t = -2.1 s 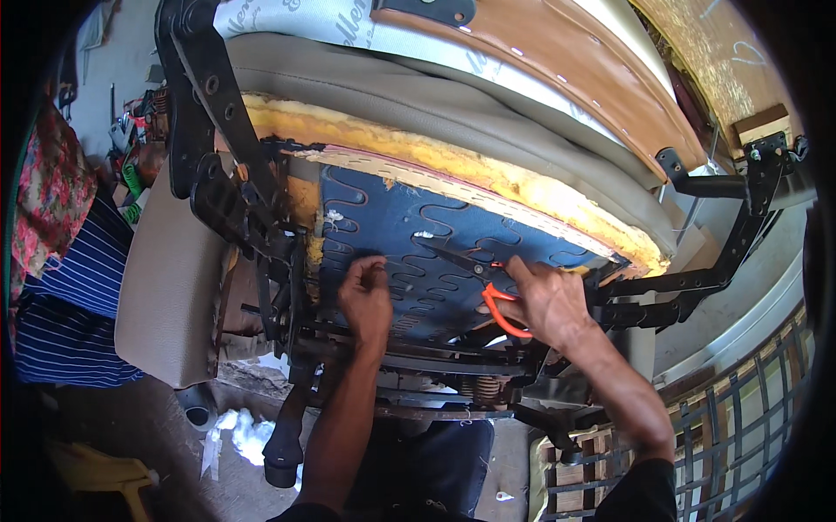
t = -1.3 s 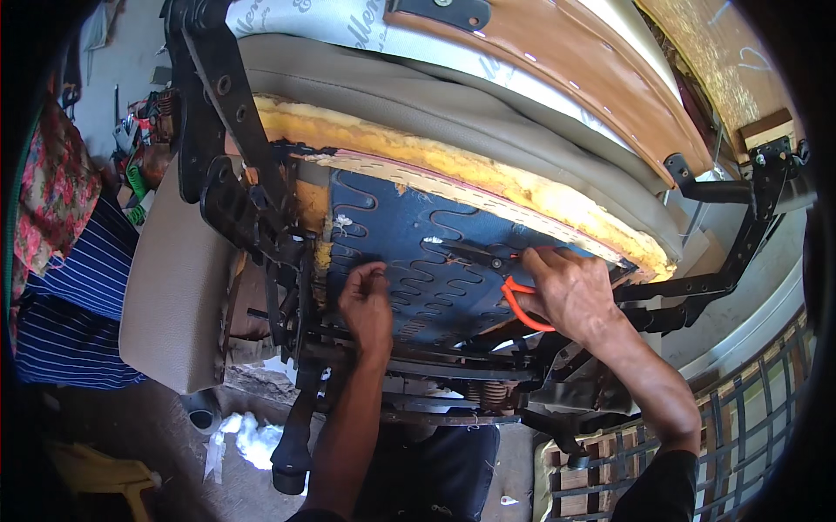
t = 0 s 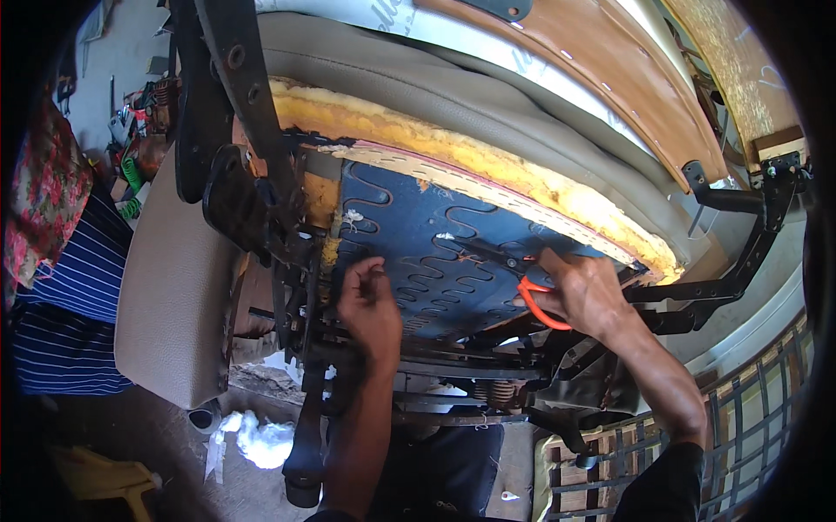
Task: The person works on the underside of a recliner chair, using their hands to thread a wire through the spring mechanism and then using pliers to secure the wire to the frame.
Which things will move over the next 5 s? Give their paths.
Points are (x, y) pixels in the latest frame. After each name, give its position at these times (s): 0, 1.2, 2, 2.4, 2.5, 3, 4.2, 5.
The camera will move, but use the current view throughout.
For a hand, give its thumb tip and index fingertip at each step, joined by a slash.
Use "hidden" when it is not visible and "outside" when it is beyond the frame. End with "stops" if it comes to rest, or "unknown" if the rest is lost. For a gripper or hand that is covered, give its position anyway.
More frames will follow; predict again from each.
orange-handled scissors: (519, 269) (516, 267) (505, 264) (510, 263) (505, 265) (513, 264) (520, 331) (521, 267)
left hand: (380, 270)/(381, 262) (416, 341)/(415, 333) (425, 345)/(423, 337) (421, 344)/(419, 336) (421, 344)/(419, 336) (424, 345)/(420, 343) (429, 343)/(427, 336) (426, 345)/(424, 336)
right hand: (537, 300)/(550, 268) (529, 299)/(548, 263) (514, 295)/(532, 258) (522, 291)/(534, 256) (521, 288)/(532, 256) (524, 287)/(536, 253) (510, 349)/(523, 330) (536, 295)/(552, 265)

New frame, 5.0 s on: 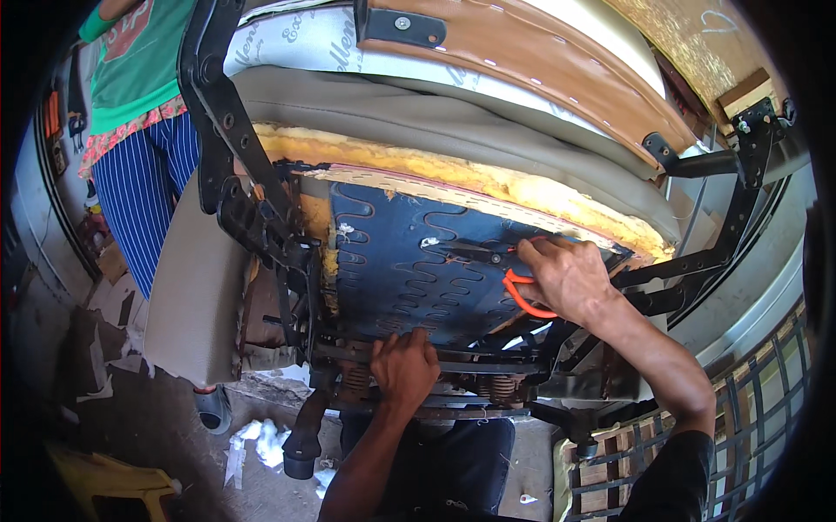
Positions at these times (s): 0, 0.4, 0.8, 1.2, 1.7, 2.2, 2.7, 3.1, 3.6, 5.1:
orange-handled scissors: (503, 262) (495, 261) (493, 267) (494, 262) (491, 258) (550, 345) (579, 386) (602, 402) (579, 398) (511, 334)
left hand: (426, 345)/(423, 337) (426, 344)/(422, 338) (424, 343)/(423, 337) (425, 343)/(423, 336) (426, 345)/(423, 336) (429, 313)/(430, 302) (534, 122)/(542, 102) (510, 117)/(506, 78) (507, 147)/(507, 118) (421, 247)/(415, 239)
right hand: (520, 288)/(531, 257) (510, 286)/(520, 255) (501, 298)/(520, 268) (510, 284)/(522, 256) (509, 276)/(513, 251) (555, 373)/(582, 347) (570, 412)/(595, 393) (589, 422)/(607, 414) (567, 422)/(589, 410) (500, 358)/(524, 354)

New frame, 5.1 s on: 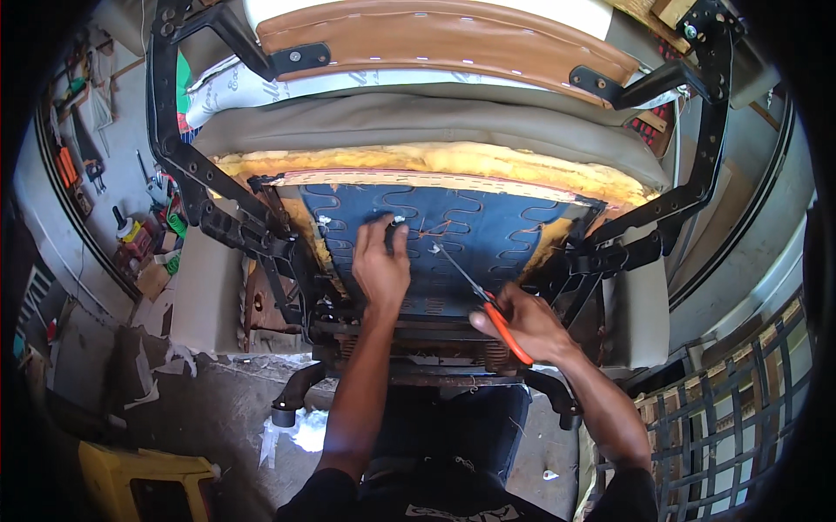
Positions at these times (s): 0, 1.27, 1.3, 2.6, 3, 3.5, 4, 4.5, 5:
orange-handled scissors: (486, 300) (467, 253) (468, 254) (468, 237) (468, 232) (474, 231) (465, 230) (471, 236) (464, 232)
left hand: (395, 227)/(389, 220) (384, 238)/(382, 236) (385, 238)/(382, 237) (385, 236)/(386, 210) (386, 242)/(388, 213) (386, 243)/(389, 214) (380, 245)/(386, 217) (359, 244)/(364, 225) (366, 247)/(364, 222)
right hand: (471, 324)/(507, 320) (455, 268)/(485, 277) (454, 267)/(485, 275) (488, 249)/(493, 222) (489, 247)/(492, 219) (497, 242)/(497, 214) (482, 242)/(483, 212) (491, 249)/(495, 223) (484, 237)/(479, 212)

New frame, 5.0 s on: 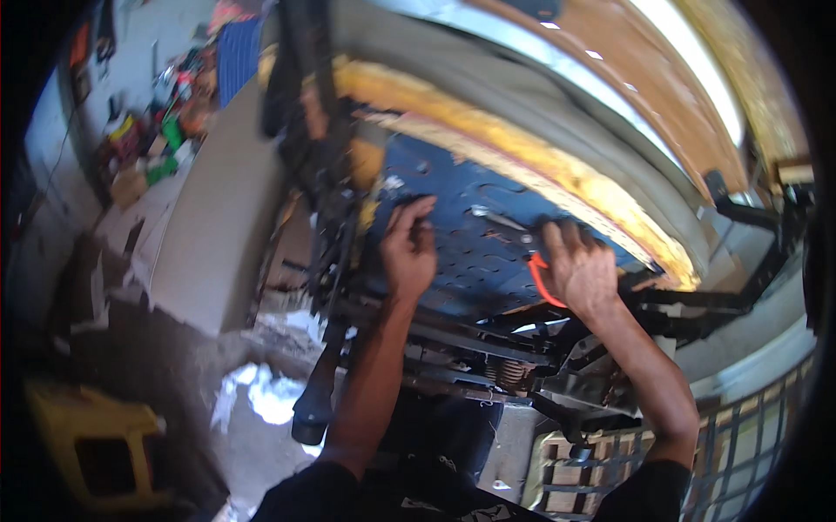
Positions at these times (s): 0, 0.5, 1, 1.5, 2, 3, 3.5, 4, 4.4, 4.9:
orange-handled scissors: (532, 245) (547, 264) (538, 254) (538, 245) (545, 265) (533, 247) (525, 332) (557, 373) (537, 378) (532, 379)
left hand: (421, 224)/(432, 197) (432, 222)/(440, 195) (425, 224)/(434, 200) (427, 225)/(435, 203) (427, 223)/(433, 206) (454, 195)/(436, 218) (451, 199)/(443, 218) (479, 211)/(477, 199) (468, 209)/(467, 199) (469, 219)/(468, 208)
right hand: (549, 258)/(556, 233) (550, 283)/(556, 275) (539, 278)/(570, 253) (549, 266)/(561, 240) (542, 284)/(560, 266) (547, 258)/(555, 243) (537, 327)/(543, 318) (534, 396)/(569, 363) (519, 405)/(547, 376) (518, 404)/(546, 375)

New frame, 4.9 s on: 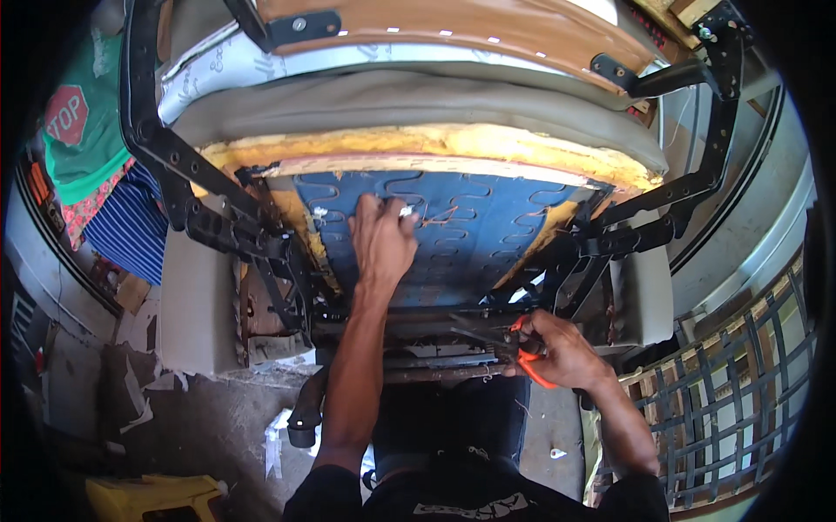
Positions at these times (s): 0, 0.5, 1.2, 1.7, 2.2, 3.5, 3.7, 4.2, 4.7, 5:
orange-handled scissors: (513, 343) (513, 347) (513, 344) (514, 339) (520, 337) (397, 240) (391, 236) (463, 279) (485, 284) (482, 309)
knotted white string: (406, 211) (404, 215) (397, 212) (387, 236) hidden hidden hidden hidden hidden hidden
left hand: (403, 219)/(399, 209) (395, 220)/(392, 211) (392, 217)/(394, 207) (402, 249)/(397, 257) (330, 221)/(316, 217) (336, 229)/(331, 231) (335, 230)/(330, 232) (341, 227)/(338, 232) (327, 217)/(326, 210) (322, 218)/(334, 224)
right hand: (508, 371)/(526, 335) (509, 377)/(528, 346) (512, 369)/(533, 339) (516, 361)/(534, 335) (515, 365)/(538, 335) (382, 260)/(425, 248) (384, 257)/(414, 246) (461, 312)/(484, 288) (474, 321)/(495, 304) (475, 337)/(493, 319)

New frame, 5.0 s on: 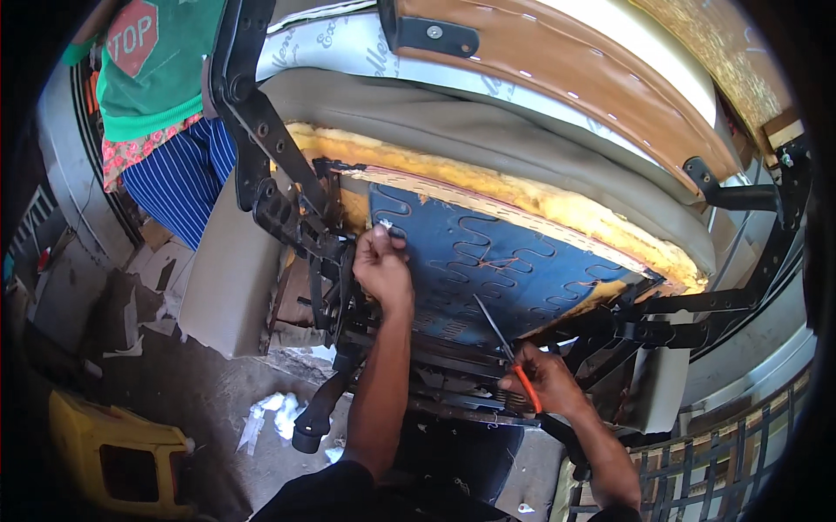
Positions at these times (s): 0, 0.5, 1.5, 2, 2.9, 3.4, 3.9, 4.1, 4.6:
orange-handled scissors: (512, 360) (507, 365) (499, 375) (500, 373) (500, 371) (496, 375) stops
left hand: (384, 226)/(393, 236) (392, 250)/(382, 245) (382, 248)/(379, 244) (377, 238)/(375, 222) (389, 249)/(388, 253) (386, 229)/(382, 219) (394, 262)/(394, 254) (399, 246)/(387, 242) (396, 222)/(387, 226)
right hand: (498, 385)/(518, 371) (493, 393)/(513, 379) (487, 401)/(507, 386) (489, 401)/(510, 386) (491, 396)/(511, 382) (488, 403)/(509, 387) stops

